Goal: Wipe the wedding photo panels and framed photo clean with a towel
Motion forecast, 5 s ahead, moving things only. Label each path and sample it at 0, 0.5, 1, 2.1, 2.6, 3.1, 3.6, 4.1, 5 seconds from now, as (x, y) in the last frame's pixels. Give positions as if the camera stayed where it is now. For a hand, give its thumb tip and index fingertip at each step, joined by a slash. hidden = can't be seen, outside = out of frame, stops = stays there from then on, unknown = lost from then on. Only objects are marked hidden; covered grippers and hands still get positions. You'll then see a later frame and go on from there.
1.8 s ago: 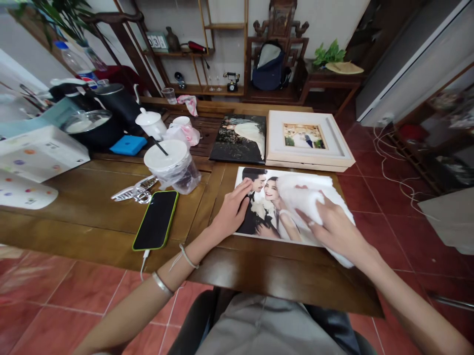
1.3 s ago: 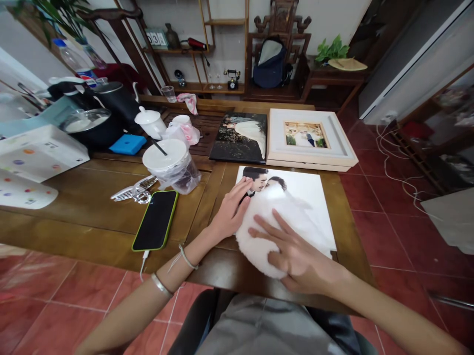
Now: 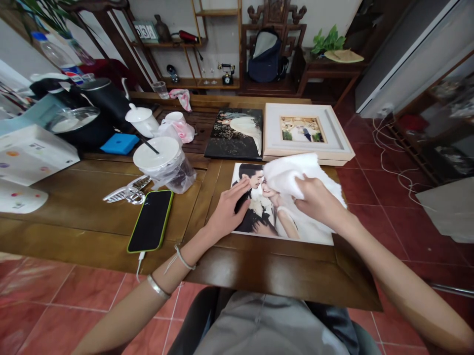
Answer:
white towel: (296, 177) (382, 190) (313, 173) (311, 193) (311, 202) (311, 205) (310, 202) (307, 215) (303, 241)
right hand: (301, 195)/(290, 194) (377, 196)/(394, 181) (315, 197)/(311, 200) (315, 208)/(307, 206) (324, 236)/(311, 240) (328, 229)/(324, 232) (318, 233)/(303, 234) unknown

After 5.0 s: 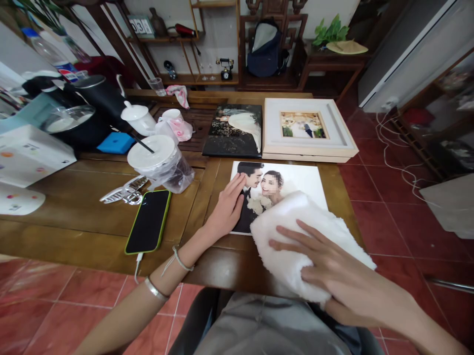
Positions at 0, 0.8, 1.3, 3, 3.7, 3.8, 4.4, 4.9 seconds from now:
white towel: (304, 242) (297, 194) hidden (291, 179) (324, 226) (324, 196) (276, 222) (333, 191)
right hand: (330, 289)/(309, 290) (298, 225)/(284, 226) unknown

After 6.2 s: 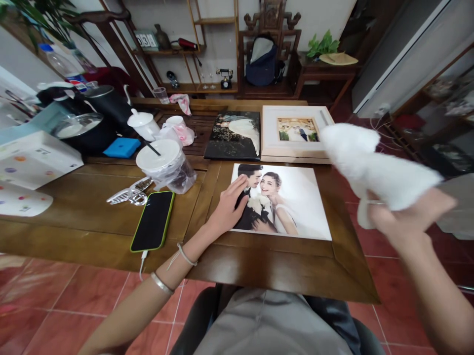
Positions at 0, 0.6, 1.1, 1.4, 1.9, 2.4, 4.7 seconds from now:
white towel: (293, 186) (309, 195) (307, 186) (306, 180) (290, 213) (316, 177) (424, 215)
left hand: (248, 196)/(253, 182) (248, 196)/(253, 181) (249, 197)/(253, 181) (248, 196)/(253, 182) (248, 197)/(254, 181) (248, 195)/(254, 182) (244, 171)/(240, 174)

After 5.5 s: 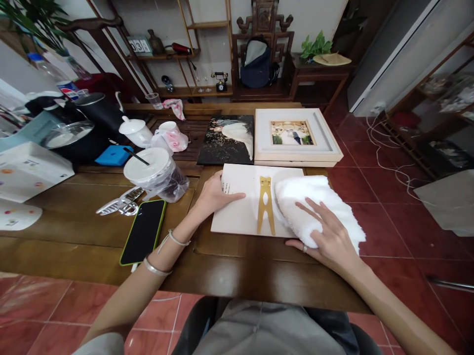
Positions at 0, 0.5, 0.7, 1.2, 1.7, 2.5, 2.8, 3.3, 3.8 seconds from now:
white towel: (315, 209) (315, 211) (318, 213) (338, 203) (300, 187) (297, 186) (296, 185) (308, 226) (295, 187)
left hand: (244, 195)/(231, 175) (243, 199)/(236, 181) (241, 202)/(241, 183) (236, 195)/(240, 180) stops
right hand: (295, 235)/(313, 246) (299, 238)/(313, 249) (302, 240)/(318, 254) (333, 218)/(333, 198) (303, 205)/(307, 217) unknown

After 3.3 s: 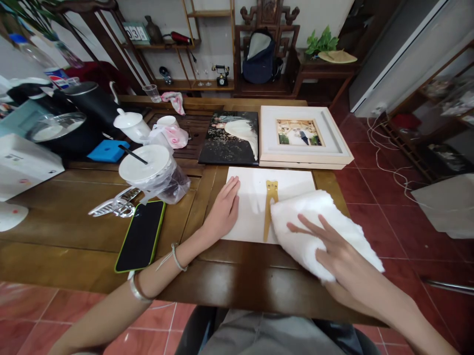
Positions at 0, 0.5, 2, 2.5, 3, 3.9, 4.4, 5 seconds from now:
white towel: (318, 234) (304, 191) (314, 242) (288, 187) (288, 243) (282, 240) (277, 193) (290, 213)
right hand: (336, 272)/(320, 274) (297, 206)/(291, 205) (327, 282)/(324, 288) (285, 208)/(272, 203) (307, 284)/(290, 285) (283, 283)/(264, 275) (263, 219)/(251, 211) (299, 227)/(303, 237)

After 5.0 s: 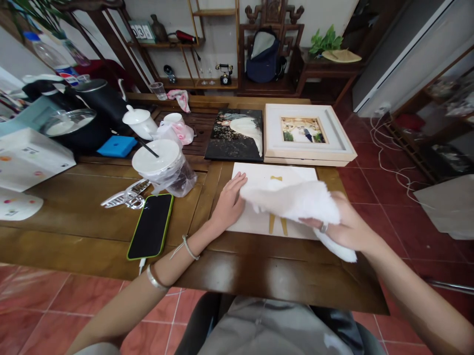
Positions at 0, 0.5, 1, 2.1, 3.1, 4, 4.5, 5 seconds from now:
white towel: (296, 205) (266, 173) (347, 195) (348, 230) (345, 228) (302, 234) (297, 183) (300, 234)
right hand: (304, 218)/(308, 227) (266, 184)/(259, 183) (350, 194)/(352, 199) (343, 226)/(346, 234) (355, 240)/(347, 243) (330, 267)/(307, 265) (308, 211)/(291, 209) (340, 269)/(311, 265)

